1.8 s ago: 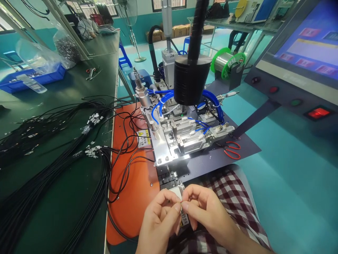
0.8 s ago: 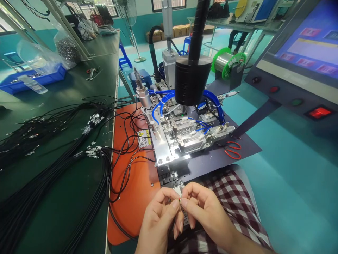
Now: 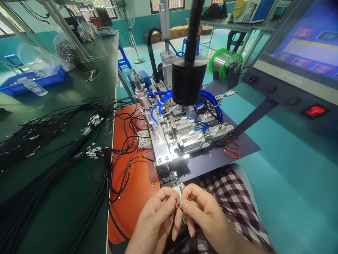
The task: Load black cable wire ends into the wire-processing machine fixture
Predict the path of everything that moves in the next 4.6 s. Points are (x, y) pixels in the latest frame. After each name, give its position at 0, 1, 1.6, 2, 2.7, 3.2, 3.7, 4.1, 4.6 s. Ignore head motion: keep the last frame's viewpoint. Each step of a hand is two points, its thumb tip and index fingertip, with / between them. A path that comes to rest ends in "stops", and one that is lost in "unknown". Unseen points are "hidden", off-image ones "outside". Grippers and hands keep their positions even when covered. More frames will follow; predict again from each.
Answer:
black cable with colored wire ends: (178, 204) (181, 202) (180, 201) (178, 202) (178, 197) (178, 196) (180, 198) (182, 200) (182, 200)
left hand: (176, 193)/(179, 199) (184, 203)/(184, 207) (184, 205)/(181, 206) (176, 196)/(177, 205) (179, 195)/(177, 199) (178, 194)/(178, 198) (181, 196)/(179, 200) (182, 200)/(178, 203) (183, 199)/(180, 204)
right hand: (179, 198)/(182, 207) (189, 200)/(185, 205) (178, 196)/(184, 206) (179, 201)/(184, 212) (187, 194)/(179, 189) (187, 195)/(182, 196) (180, 192)/(184, 200) (180, 194)/(187, 203) (184, 193)/(187, 201)

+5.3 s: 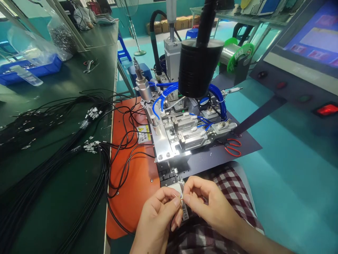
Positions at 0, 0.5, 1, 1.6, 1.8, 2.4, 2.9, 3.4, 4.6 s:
left hand: (183, 195)/(180, 202) (182, 194)/(178, 199) (182, 193)/(178, 198) (180, 191)/(177, 196) (181, 193)/(177, 196) (180, 191)/(177, 196) (180, 192)/(176, 197) (179, 191)/(175, 196) (182, 196)/(180, 197)
right hand: (182, 195)/(186, 200) (180, 194)/(185, 200) (179, 194)/(184, 198) (177, 193)/(182, 199) (179, 193)/(183, 197) (185, 195)/(180, 194) (185, 195)/(179, 195) (185, 195)/(181, 197) (183, 191)/(186, 195)

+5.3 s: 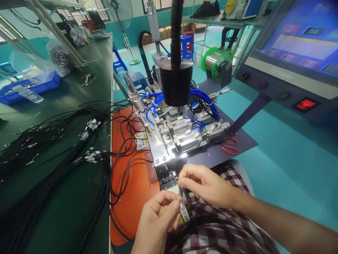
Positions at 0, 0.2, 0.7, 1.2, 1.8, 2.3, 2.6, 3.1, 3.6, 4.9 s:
black cable with colored wire ends: (180, 201) (177, 196) (174, 185) (171, 183) (173, 184) (173, 185) (173, 186) (172, 189) (174, 187) (177, 192)
left hand: (181, 197)/(179, 204) (178, 194)/(178, 200) (173, 184)/(172, 187) (172, 182)/(171, 181) (174, 182)/(169, 182) (175, 183)/(171, 180) (175, 185)/(174, 186) (172, 185)/(169, 193) (175, 184)/(174, 191) (180, 192)/(177, 196)
right hand: (181, 186)/(182, 191) (179, 194)/(178, 195) (178, 181)/(177, 186) (175, 175)/(170, 177) (173, 180)/(175, 185) (172, 181)/(177, 187) (175, 184)/(177, 190) (177, 185)/(179, 194) stops

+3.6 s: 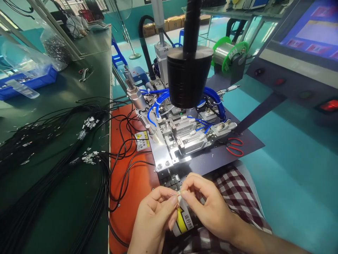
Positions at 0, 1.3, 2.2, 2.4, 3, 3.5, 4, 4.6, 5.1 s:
black cable with colored wire ends: (178, 195) (182, 202) (180, 198) (180, 198) (180, 199) (181, 197) (182, 197) (182, 198) (183, 199)
left hand: (179, 193)/(177, 199) (186, 203)/(181, 205) (183, 195)/(178, 203) (182, 194)/(178, 203) (182, 195)/(177, 203) (184, 197)/(181, 200) (183, 196)/(181, 198) (183, 195)/(181, 206) (185, 198)/(183, 208)
right hand: (183, 192)/(183, 199) (182, 194)/(185, 202) (189, 195)/(185, 202) (189, 194)/(187, 199) (187, 200)/(184, 205) (185, 191)/(187, 202) stops

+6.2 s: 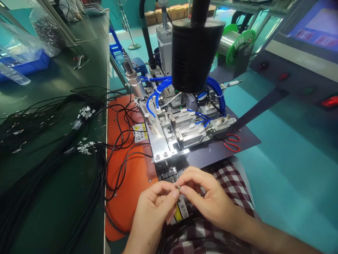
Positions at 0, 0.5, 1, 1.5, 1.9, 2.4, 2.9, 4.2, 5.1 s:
black cable with colored wire ends: (178, 188) (178, 188) (178, 187) (182, 194) (187, 208) (186, 198) (185, 192) (178, 191) (180, 191)
left hand: (180, 188)/(179, 196) (180, 188)/(180, 197) (181, 190)/(178, 186) (183, 198)/(181, 187) (186, 209)/(195, 209) (182, 202)/(188, 203) (188, 193)/(184, 198) (179, 188)/(177, 194) (178, 192)/(178, 196)
right hand: (181, 187)/(177, 190) (180, 187)/(176, 189) (177, 184)/(182, 193) (179, 189)/(184, 204) (185, 208)/(187, 213) (186, 187)/(191, 198) (189, 188)/(189, 197) (180, 189)/(182, 194) (180, 191)/(185, 197)

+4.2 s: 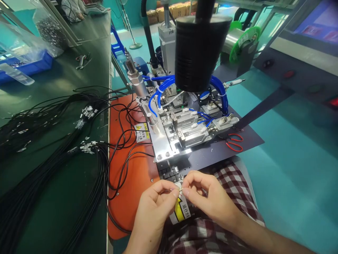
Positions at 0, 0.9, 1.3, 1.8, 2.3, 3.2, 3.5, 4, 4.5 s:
left hand: (181, 188)/(179, 194) (180, 192)/(181, 196) (180, 190)/(180, 193) (182, 191)/(181, 193) (184, 190)/(182, 193) (184, 190)/(181, 195) (185, 191)/(183, 193) (186, 193)/(182, 191) (188, 197)/(183, 194)
right hand: (182, 189)/(184, 194) (182, 191)/(187, 197) (188, 191)/(188, 198) (187, 188)/(186, 194) (184, 185)/(187, 192) (188, 193)/(186, 194) (193, 193)/(182, 192) (194, 192)/(186, 192) (189, 193)/(187, 194)

